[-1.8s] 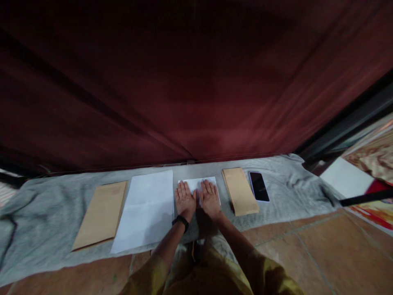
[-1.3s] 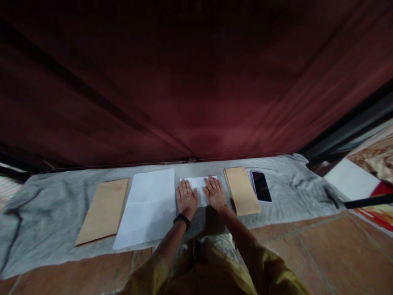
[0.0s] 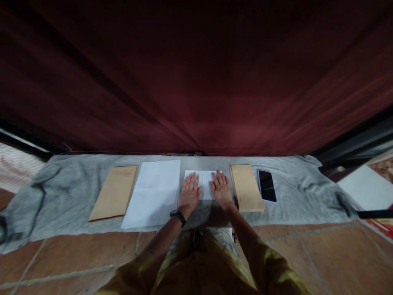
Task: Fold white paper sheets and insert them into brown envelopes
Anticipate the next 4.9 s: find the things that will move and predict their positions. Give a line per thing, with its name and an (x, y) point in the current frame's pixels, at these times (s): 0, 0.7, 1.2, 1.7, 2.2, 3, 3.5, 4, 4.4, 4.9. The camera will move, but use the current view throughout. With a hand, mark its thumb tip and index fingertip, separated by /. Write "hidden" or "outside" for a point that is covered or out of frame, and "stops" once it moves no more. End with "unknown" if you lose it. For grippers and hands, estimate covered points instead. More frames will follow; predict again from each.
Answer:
left hand: (199, 189)/(198, 178) (207, 205)/(206, 192) (206, 205)/(205, 192) (206, 203)/(205, 189) (202, 184)/(198, 173) (202, 205)/(204, 193) (201, 205)/(202, 192) (202, 205)/(203, 193) (200, 204)/(199, 190) (189, 194)/(194, 189)
right hand: (212, 183)/(213, 174) (205, 184)/(205, 175) (203, 186)/(202, 177) (209, 186)/(209, 176) (208, 185)/(209, 176) (214, 184)/(217, 174) (224, 187)/(224, 183) (219, 187)/(221, 187) (221, 183)/(221, 184) (214, 198)/(205, 190)

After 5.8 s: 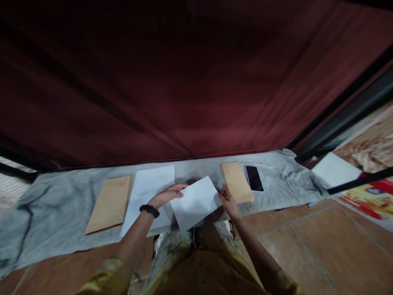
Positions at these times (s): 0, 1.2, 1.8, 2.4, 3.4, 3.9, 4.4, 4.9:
folded white paper sheet: (196, 202) (199, 193) stops
left hand: (183, 198)/(190, 189) (195, 201)/(194, 191) (195, 199)/(196, 187) (205, 190)/(201, 180) (201, 206)/(199, 193) (169, 209)/(157, 204) (168, 212)/(156, 206) (193, 204)/(191, 191)
right hand: (218, 194)/(220, 188) (200, 196)/(198, 188) (198, 191)/(196, 185) (205, 193)/(201, 183) stops

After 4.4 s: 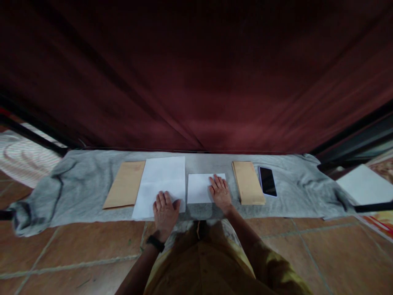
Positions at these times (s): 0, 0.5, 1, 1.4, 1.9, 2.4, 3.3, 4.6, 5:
left hand: (176, 201)/(166, 193) (201, 197)/(200, 184) (207, 198)/(205, 185) (206, 200)/(204, 188) (206, 201)/(205, 189) (206, 201)/(205, 188) (203, 193)/(199, 181) (207, 213)/(206, 199) (205, 211)/(205, 196)
right hand: (210, 187)/(210, 178) (210, 188)/(210, 179) (211, 188)/(210, 179) (218, 189)/(219, 179) (208, 192)/(206, 182) (214, 191)/(214, 181) (213, 191)/(214, 181) (215, 178)/(215, 174) (220, 180)/(219, 180)

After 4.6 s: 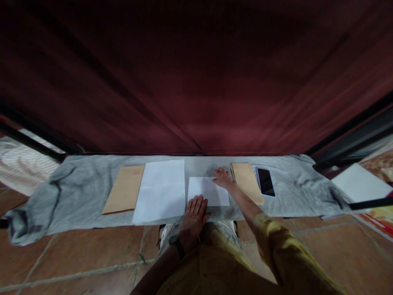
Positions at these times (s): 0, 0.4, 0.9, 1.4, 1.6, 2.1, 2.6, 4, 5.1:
left hand: (207, 215)/(206, 201) (205, 213)/(205, 199) (203, 212)/(207, 197) (197, 211)/(207, 199) (200, 211)/(207, 200) (203, 213)/(209, 202) (203, 213)/(211, 200) (196, 208)/(201, 204) (196, 192)/(196, 195)
right hand: (215, 180)/(214, 176) (220, 182)/(218, 182) (222, 189)/(223, 193) unknown

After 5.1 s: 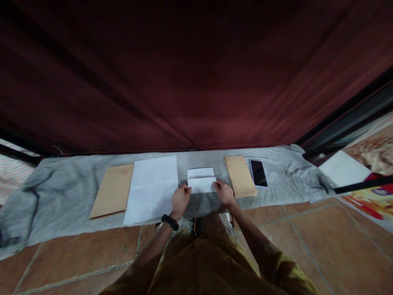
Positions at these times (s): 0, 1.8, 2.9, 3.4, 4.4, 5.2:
left hand: (189, 188)/(189, 191) (190, 182)/(187, 178) (189, 182)/(186, 177) (202, 196)/(197, 184) (201, 198)/(199, 186) (200, 182)/(197, 172)
right hand: (215, 184)/(215, 185) (212, 174)/(216, 174) (202, 185)/(203, 175) (204, 185)/(203, 175) (200, 185)/(198, 176) (202, 184)/(198, 175)

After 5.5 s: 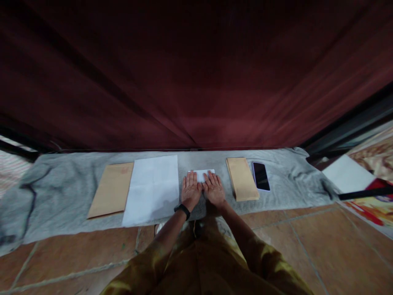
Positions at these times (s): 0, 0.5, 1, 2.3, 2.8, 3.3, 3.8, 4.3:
left hand: (198, 185)/(195, 174) (199, 184)/(196, 174) (199, 184)/(195, 174) (208, 198)/(204, 184) (203, 202)/(195, 188) stops
right hand: (205, 184)/(205, 175) (212, 181)/(214, 172) (205, 181)/(205, 173) (207, 181)/(207, 172) (206, 181)/(207, 172) (202, 189)/(201, 178) (206, 197)/(203, 187) (213, 193)/(211, 185)

